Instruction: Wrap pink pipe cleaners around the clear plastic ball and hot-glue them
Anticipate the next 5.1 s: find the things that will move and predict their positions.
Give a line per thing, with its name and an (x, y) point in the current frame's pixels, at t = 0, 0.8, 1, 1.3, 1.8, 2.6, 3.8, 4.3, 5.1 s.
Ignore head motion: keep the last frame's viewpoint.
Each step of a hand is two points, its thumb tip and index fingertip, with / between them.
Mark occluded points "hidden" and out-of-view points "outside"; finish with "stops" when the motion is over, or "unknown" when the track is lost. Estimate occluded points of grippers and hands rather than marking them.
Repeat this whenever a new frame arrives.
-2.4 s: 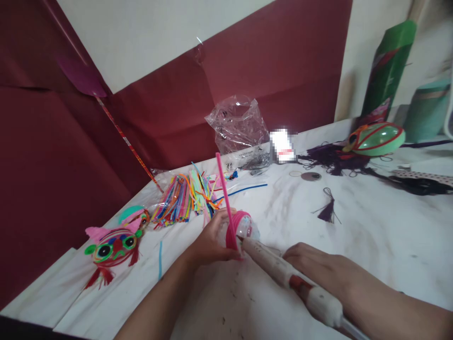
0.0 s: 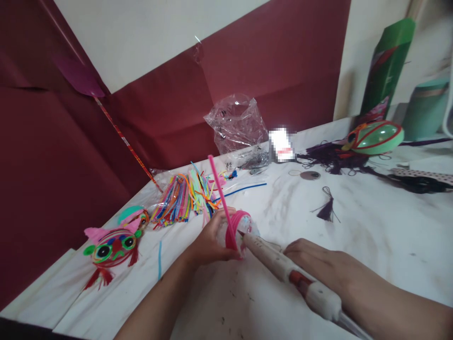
clear plastic ball with pink band: (239, 230) (238, 235) (238, 236) (236, 239) (235, 241) (235, 243) (238, 244) stops
pink pipe cleaner: (224, 202) (225, 201) (228, 202) (228, 203) (251, 210) (253, 209) (258, 210) (257, 211) (258, 214)
white hot glue gun: (294, 275) (309, 215) (309, 212) (306, 220) (318, 226) stops
left hand: (243, 262)/(237, 215) (240, 257)/(234, 215) (241, 259)/(233, 216) (242, 260)/(234, 218) (247, 271)/(239, 222) (249, 264)/(238, 225) (249, 254)/(240, 225) (247, 259)/(239, 223) (246, 255)/(236, 225)
right hand: (303, 283)/(285, 286) (327, 224)/(320, 224) (324, 221)/(325, 226) (312, 220)/(308, 223) (238, 236)/(243, 244) (237, 237)/(244, 240) (239, 235)/(248, 237) (241, 224)/(251, 231) (241, 230)/(250, 234)

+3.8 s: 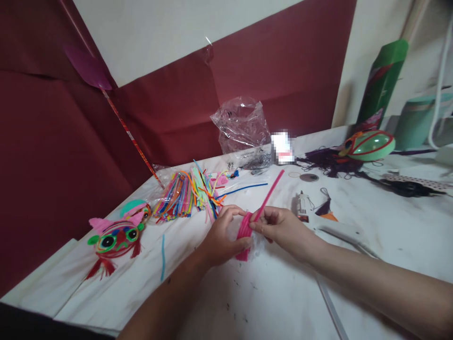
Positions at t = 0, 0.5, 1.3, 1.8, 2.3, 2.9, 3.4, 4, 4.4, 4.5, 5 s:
clear plastic ball with pink band: (246, 234) (247, 235) (245, 236) (244, 233) (241, 228) stops
pink pipe cleaner: (265, 203) (265, 204) (265, 207) (265, 207) (268, 211) (268, 214) (266, 211) (246, 206) (231, 204) stops
left hand: (256, 243)/(246, 217) (255, 246)/(245, 216) (253, 243)/(243, 218) (254, 244)/(242, 213) (252, 244)/(240, 211) (252, 239)/(239, 214) (254, 241)/(239, 214) (245, 228)/(234, 210) (236, 211)/(226, 207) (236, 211)/(227, 207) (238, 214)/(228, 208)
right hand: (247, 226)/(255, 228) (251, 214)/(259, 222) (250, 221)/(256, 226) (250, 221)/(259, 226) (252, 221)/(257, 222) (249, 229)/(256, 231) (250, 223)/(262, 228) (252, 215)/(253, 218) (244, 240)/(242, 213) (242, 240)/(241, 212) (243, 236)/(243, 211)

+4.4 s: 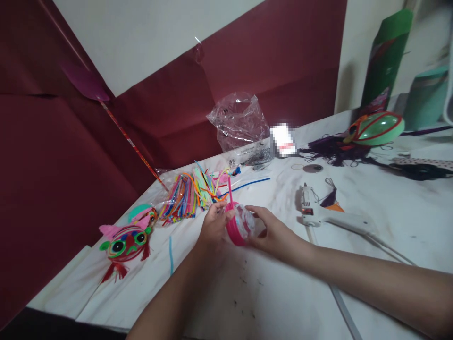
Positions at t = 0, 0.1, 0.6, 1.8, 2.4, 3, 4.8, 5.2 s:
pink pipe cleaner: (231, 202) (233, 202) (235, 201) (236, 201) (259, 205) (252, 209) (239, 209) (241, 209)
white hot glue gun: (321, 214) (321, 214) (321, 214) (321, 214) (321, 214) (321, 214) (301, 249) (299, 252)
left hand: (235, 209)/(227, 206) (236, 209)/(227, 206) (238, 212)/(229, 207) (247, 230)/(232, 205) (255, 238)/(239, 208) (252, 238)/(238, 206) stops
right hand: (246, 238)/(243, 210) (245, 238)/(243, 209) (245, 234)/(244, 208) (246, 235)/(244, 209) (250, 216)/(256, 222) (257, 205)/(253, 204) (301, 254)/(299, 261) (303, 262)/(292, 260)

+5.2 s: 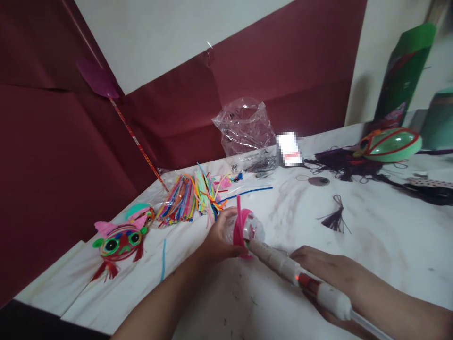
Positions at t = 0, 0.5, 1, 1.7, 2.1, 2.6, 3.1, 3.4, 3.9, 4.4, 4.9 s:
white hot glue gun: (299, 275) (302, 274) (303, 276) (304, 278) (304, 280) (305, 275) (306, 274) (306, 277) (307, 278) (305, 281) (306, 276)
right hand: (303, 287)/(291, 283) (309, 287)/(296, 289) (311, 285)/(301, 292) (313, 287)/(307, 298) (312, 289)/(305, 298) (314, 286)/(298, 287) (316, 286)/(301, 288) (317, 285)/(306, 294) (315, 287)/(311, 300) (316, 288)/(308, 297) (317, 284)/(308, 294)

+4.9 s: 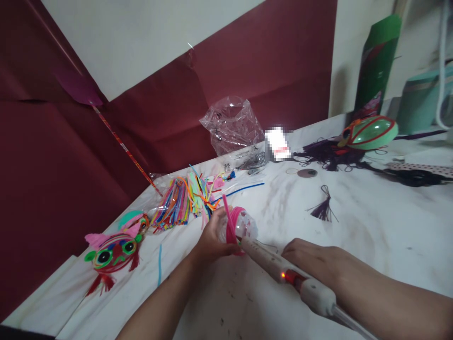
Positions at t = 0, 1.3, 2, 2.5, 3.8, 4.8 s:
clear plastic ball with pink band: (237, 229) (238, 228) (238, 228) (238, 229) (232, 238) (234, 239)
pink pipe cleaner: (229, 217) (230, 219) (230, 219) (231, 219) (228, 227) (246, 223)
white hot glue gun: (287, 272) (289, 274) (289, 273) (290, 265) (307, 228) (307, 228)
right hand: (302, 277)/(295, 288) (300, 283)/(293, 291) (298, 281)/(291, 286) (296, 276)/(291, 284) (227, 236)/(232, 240) (234, 234)/(243, 236)

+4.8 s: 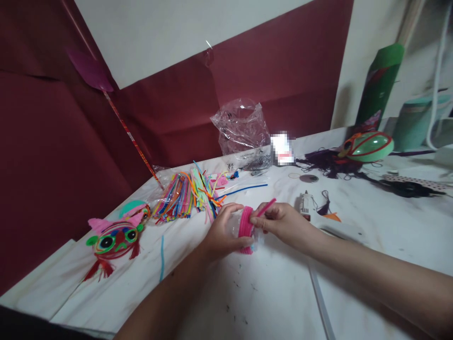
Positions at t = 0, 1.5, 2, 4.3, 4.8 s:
pink pipe cleaner: (260, 213) (257, 213) (256, 214) (242, 215) (241, 214)
white hot glue gun: (319, 220) (319, 220) (319, 220) (301, 226) (298, 247)
left hand: (255, 243)/(243, 209) (255, 238)/(243, 214) (254, 236)/(243, 213) (242, 235)/(236, 209) (241, 234)/(236, 209)
right hand: (248, 223)/(255, 226) (250, 215)/(258, 220) (249, 218)/(256, 222) (302, 241)/(294, 247) (306, 263)/(311, 274)

